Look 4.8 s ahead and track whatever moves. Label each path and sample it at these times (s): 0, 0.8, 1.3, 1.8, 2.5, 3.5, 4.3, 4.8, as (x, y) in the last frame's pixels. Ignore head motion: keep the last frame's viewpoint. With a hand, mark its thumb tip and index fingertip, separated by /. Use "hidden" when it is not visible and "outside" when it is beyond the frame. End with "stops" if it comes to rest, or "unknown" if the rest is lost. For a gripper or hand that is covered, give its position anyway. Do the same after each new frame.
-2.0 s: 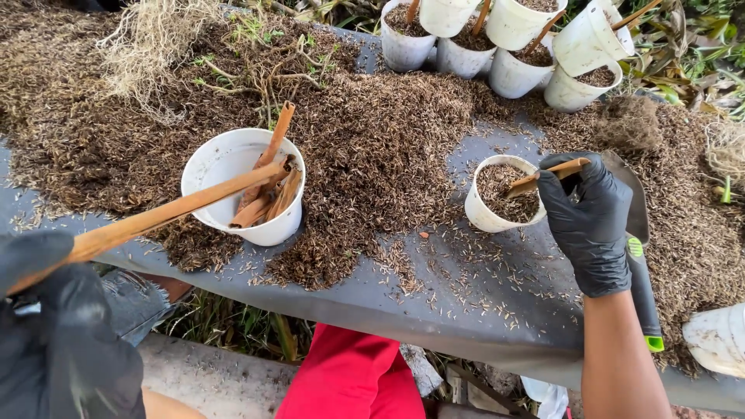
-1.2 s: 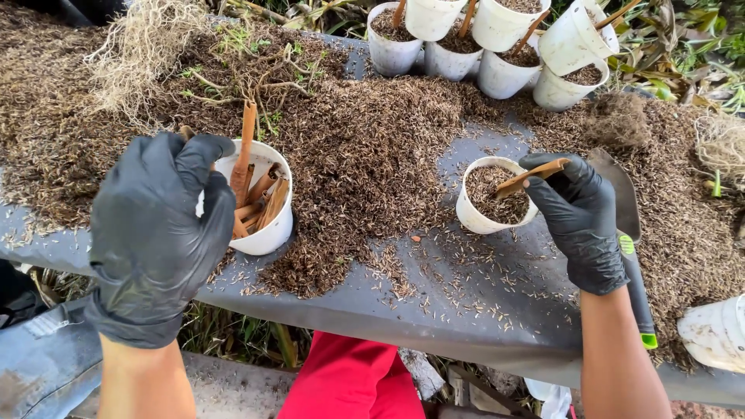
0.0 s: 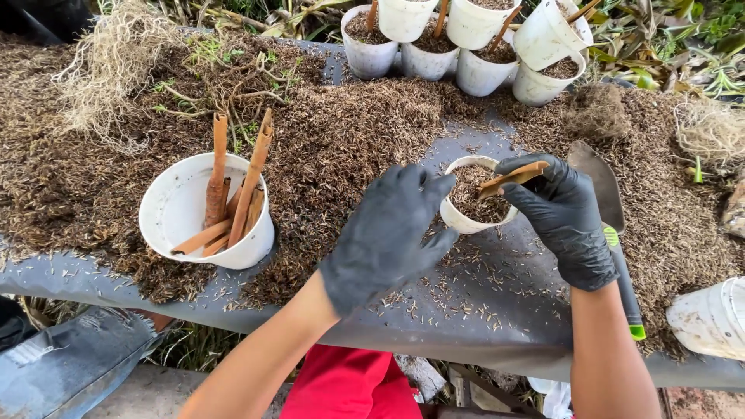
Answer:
short tapered cinnamon stick: (512, 177) (522, 170) (522, 174) (517, 175) (509, 174) (502, 177) (500, 170) (500, 166)
left hand: (454, 231)/(452, 176) (492, 231)/(477, 155) (494, 234)/(478, 154) (494, 236)/(479, 156) (496, 231)/(481, 157) stops
right hand: (500, 187)/(503, 171) (507, 174)/(520, 163) (514, 167)/(519, 163) (509, 169)/(512, 167) (499, 169)/(500, 168) (489, 181)/(494, 168) (485, 178)/(491, 168) (487, 174)/(492, 166)

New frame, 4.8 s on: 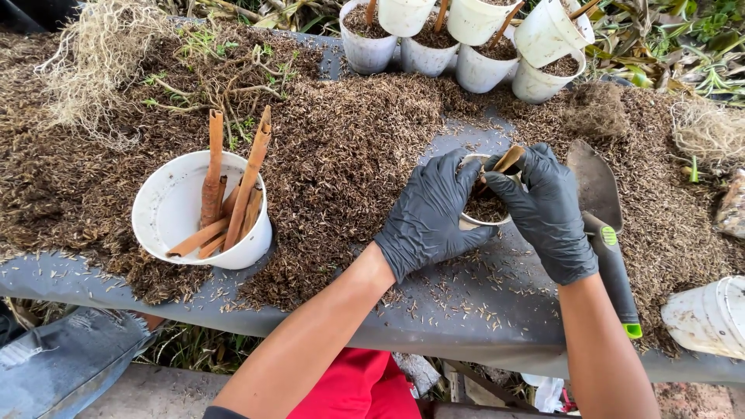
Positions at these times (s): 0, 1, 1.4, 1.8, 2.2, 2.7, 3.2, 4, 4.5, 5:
short tapered cinnamon stick: (502, 165) (544, 161) (554, 191) (537, 167) (534, 134) (521, 143) (527, 162) (524, 172) (525, 174) (517, 177)
right hand: (488, 174)/(493, 165) (536, 168)/(533, 148) (555, 207)/(552, 181) (573, 190)/(549, 167) (534, 164)/(549, 147) (498, 172)/(527, 150) (500, 175)/(534, 130) (510, 177)/(522, 156) (509, 176)/(516, 166) (499, 177)/(505, 168)

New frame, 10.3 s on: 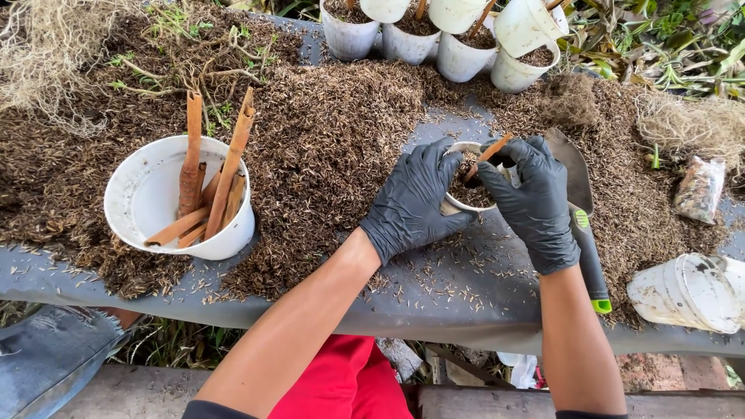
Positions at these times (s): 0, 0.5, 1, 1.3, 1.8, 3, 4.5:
right hand: (480, 162)/(493, 154) (494, 172)/(492, 168) (491, 177)/(488, 179) (494, 176)/(493, 181) (495, 175)/(492, 193) (493, 169)/(489, 173) (493, 172)/(482, 174)

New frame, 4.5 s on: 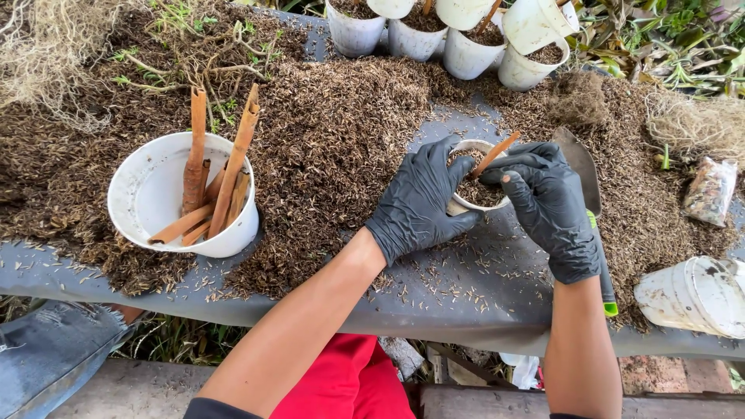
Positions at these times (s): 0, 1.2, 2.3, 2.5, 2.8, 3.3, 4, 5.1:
left hand: (482, 212)/(476, 153) (482, 213)/(469, 157) (482, 215)/(473, 158) (483, 214)/(478, 154) (481, 218)/(483, 157) (486, 211)/(474, 160) (483, 213)/(471, 194) (486, 217)/(489, 153)
right hand: (501, 172)/(490, 174) (506, 169)/(495, 180) (501, 173)/(491, 178) (500, 173)/(488, 178) (494, 175)/(484, 177) (499, 177)/(487, 182) (509, 170)/(502, 187) (499, 172)/(486, 171)

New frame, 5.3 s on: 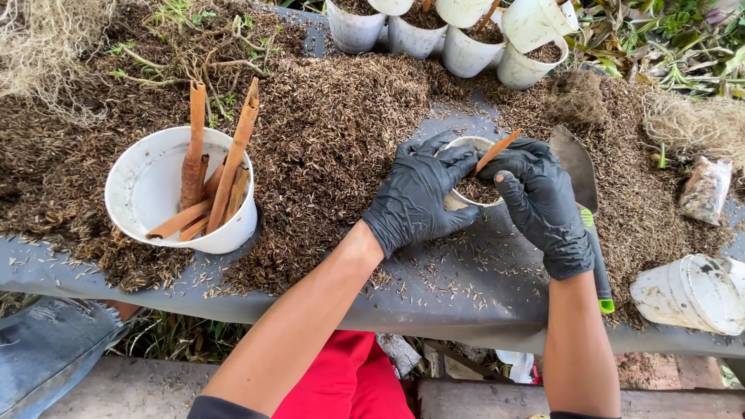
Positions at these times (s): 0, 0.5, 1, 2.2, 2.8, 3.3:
left hand: (482, 215)/(486, 150) (483, 213)/(488, 152) (481, 214)/(486, 148) (480, 207)/(470, 171) (480, 206)/(472, 161) (478, 207)/(475, 161)

